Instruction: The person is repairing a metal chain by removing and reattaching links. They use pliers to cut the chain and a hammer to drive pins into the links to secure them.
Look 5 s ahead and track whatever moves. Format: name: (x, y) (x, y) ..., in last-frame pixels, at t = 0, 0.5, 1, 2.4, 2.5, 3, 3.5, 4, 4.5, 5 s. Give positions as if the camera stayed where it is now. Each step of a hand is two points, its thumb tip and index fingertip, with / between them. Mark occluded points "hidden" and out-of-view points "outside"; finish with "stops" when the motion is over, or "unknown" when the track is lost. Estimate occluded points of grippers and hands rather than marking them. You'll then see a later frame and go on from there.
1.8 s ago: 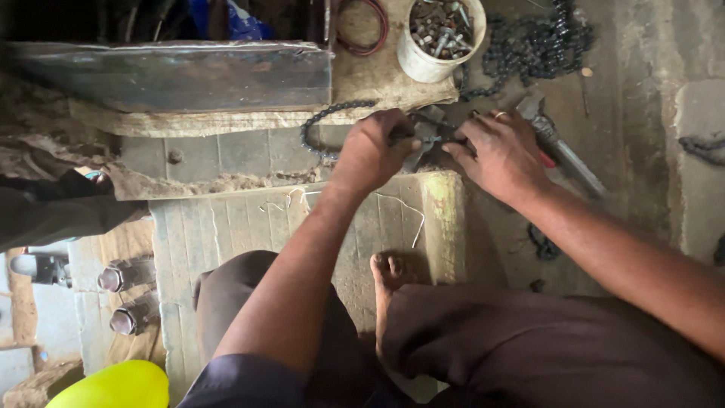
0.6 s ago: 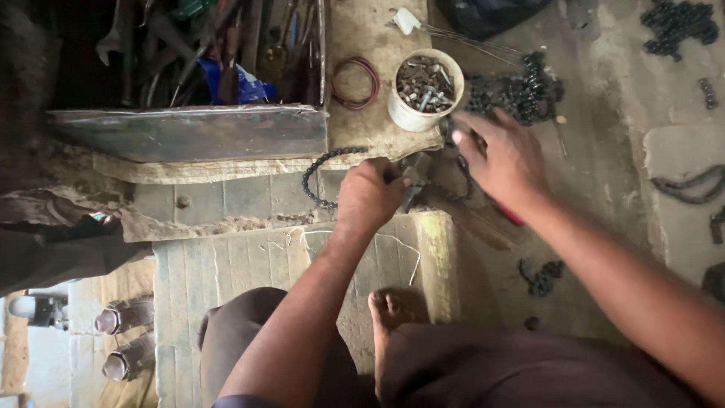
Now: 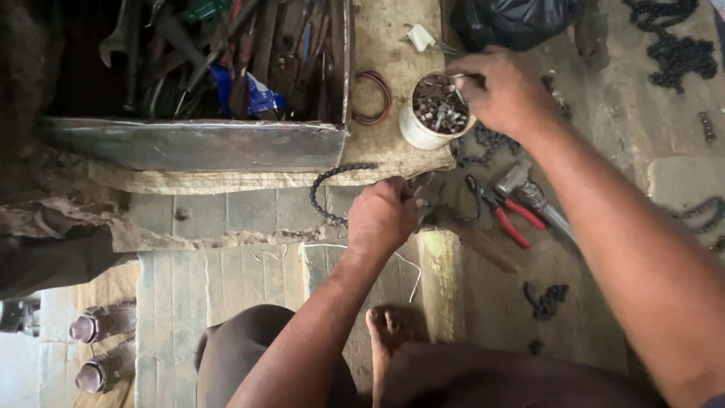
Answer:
hammer with silver metal handle: (542, 206) (542, 206) (542, 206) (542, 206) (542, 206) (542, 206) (542, 206) (574, 213) (499, 213) (493, 214)
small dark metal punch: (464, 77) (446, 92) hidden (499, 172) (484, 190) hidden hidden hidden hidden hidden
right hand: (453, 81)/(444, 66) (447, 106)/(448, 85) (555, 213)/(551, 197) (481, 176)/(477, 168) (467, 204)/(463, 187) (441, 219)/(438, 198) (434, 220)/(435, 184) (567, 227)/(585, 223) (482, 217)/(489, 192) (484, 220)/(491, 191)

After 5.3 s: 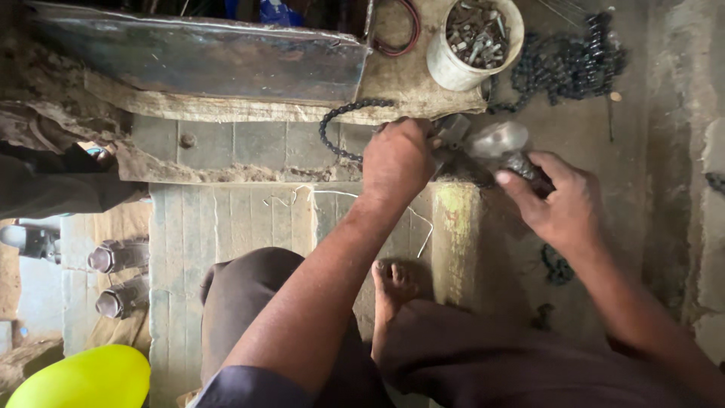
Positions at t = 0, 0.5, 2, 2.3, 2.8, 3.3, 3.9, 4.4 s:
long black roller chain: (327, 143) (331, 142) (343, 156) (374, 154) (294, 139) (299, 136) (330, 122) (291, 131)
hammer with silver metal handle: (521, 168) (504, 164) (648, 153) stops
left hand: (434, 146)/(424, 138) (438, 161)/(459, 121) (429, 170)/(433, 160) (390, 178)/(395, 162) (264, 146)/(272, 138) (272, 132)/(271, 121) (318, 121)/(318, 116) (385, 143)/(375, 139)
right hand: (501, 176)/(518, 159) (483, 177)/(502, 174) (488, 208)/(473, 199) (524, 162)/(514, 160) (396, 135)/(387, 115) (422, 125)/(421, 110) (469, 100)/(474, 93) (581, 134)/(581, 123)

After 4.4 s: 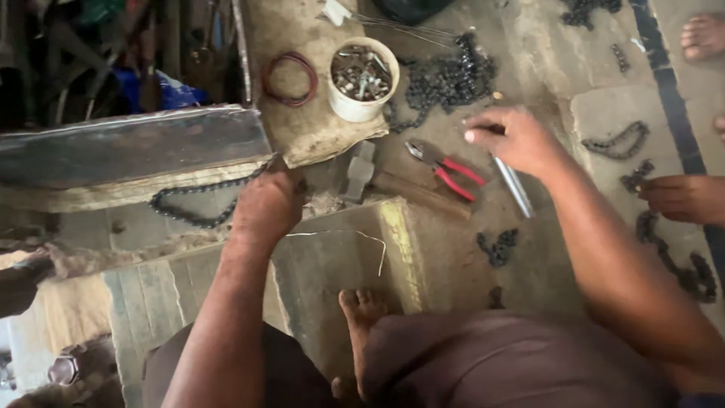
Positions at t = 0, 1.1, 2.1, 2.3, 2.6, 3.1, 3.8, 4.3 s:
short black chain piece: (496, 246) (508, 222) (490, 220) (489, 213) (486, 202) (480, 228) stops
small black chain piece: hidden (500, 251) (495, 264) (495, 264) (495, 264) (495, 264) (505, 236) (516, 245)
left hand: (302, 187)/(292, 185) (306, 185)/(302, 172) (320, 187)/(315, 177) (318, 187)/(312, 172) (319, 192)/(315, 177) (315, 188)/(310, 176) (311, 191)/(307, 177) (309, 185)/(305, 169)
right hand: (468, 138)/(467, 128) (519, 200)/(506, 195) (510, 214)/(493, 209) (508, 207)/(491, 202) (512, 190)/(490, 183) (512, 243)/(516, 233) (516, 233)/(500, 221) (497, 231)/(487, 245)

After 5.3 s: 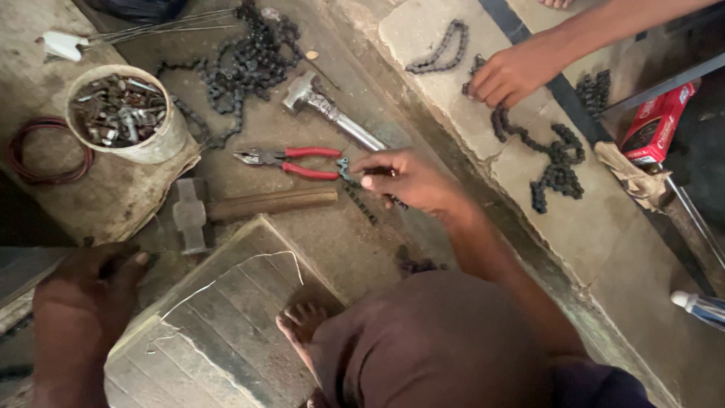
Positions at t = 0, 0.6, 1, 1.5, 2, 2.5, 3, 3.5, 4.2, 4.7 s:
long black roller chain: (11, 369) (11, 369) (11, 369) (44, 345) (75, 322) (47, 392) stops
small black chain piece: (385, 187) (361, 183) (358, 186) (366, 177) (355, 181) (341, 186) hidden hidden (111, 258) (132, 202)
left hand: (142, 258)/(126, 254) (141, 259)/(126, 256) (142, 259)/(129, 248) (86, 264)/(77, 254) (32, 326)/(25, 336) (119, 279)/(104, 257) (184, 236)/(170, 221) (120, 247)/(112, 239) (112, 248)/(103, 232) (178, 226)/(164, 209)
right hand: (366, 181)/(354, 173) (360, 186)/(349, 180) (356, 202)/(365, 197) (371, 169)/(372, 162) (378, 154)/(391, 147) (357, 184)/(356, 176) (281, 169)/(276, 149) (182, 214)/(188, 199) (165, 227)/(169, 218) (212, 168)/(212, 156)

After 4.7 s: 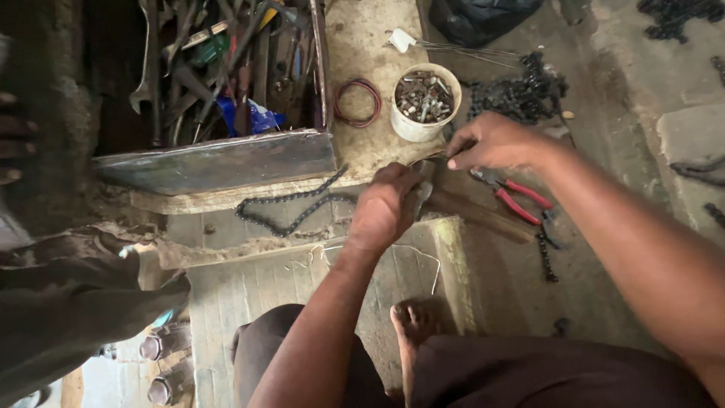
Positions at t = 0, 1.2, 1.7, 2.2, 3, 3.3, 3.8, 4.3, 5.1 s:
hammer with silver metal handle: (560, 138) (560, 138) (560, 138) (560, 138) (560, 138) (560, 138) (560, 138) (561, 174) (459, 192)
small black chain piece: (433, 158) (370, 158) (366, 159) (369, 155) (389, 159) (390, 163) (417, 179) hidden hidden
long silver bolt: (443, 87) (427, 96) (450, 83) stops
left hand: (423, 188)/(423, 173) (368, 161)/(374, 162) (367, 161)/(371, 163) (369, 164)/(371, 157) (385, 168)/(385, 161) (390, 174)/(387, 165) (414, 189)/(410, 174) (407, 190)/(410, 176) (404, 188)/(407, 176)
right hand: (452, 167)/(452, 159) (472, 109)/(435, 93) (469, 85)/(450, 68) (427, 106)/(420, 98) (429, 188)/(428, 167) (427, 187)/(426, 177) (439, 183)/(439, 171) (555, 193)/(585, 175) (467, 199)/(479, 170)

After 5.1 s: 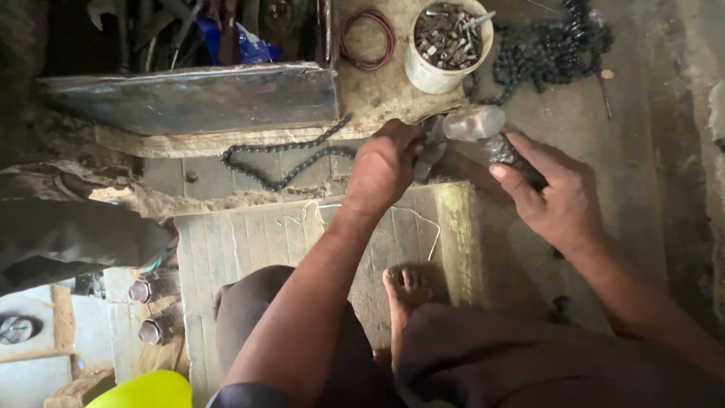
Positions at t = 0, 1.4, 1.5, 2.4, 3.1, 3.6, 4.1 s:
hammer with silver metal handle: (505, 153) (516, 135) (515, 133) (518, 140) (506, 138) (470, 148) (489, 137)
left hand: (417, 147)/(422, 134) (425, 140)/(419, 127) (415, 127)/(419, 116) (441, 163)/(441, 146) (410, 146)/(409, 132) (406, 147)/(416, 131) (412, 150)/(414, 133)
right hand: (493, 164)/(510, 130) (520, 147)/(535, 113) (518, 148)/(531, 118) (475, 165)/(485, 150) (492, 154)/(505, 128) (468, 162)/(487, 125) (491, 144)/(499, 107)

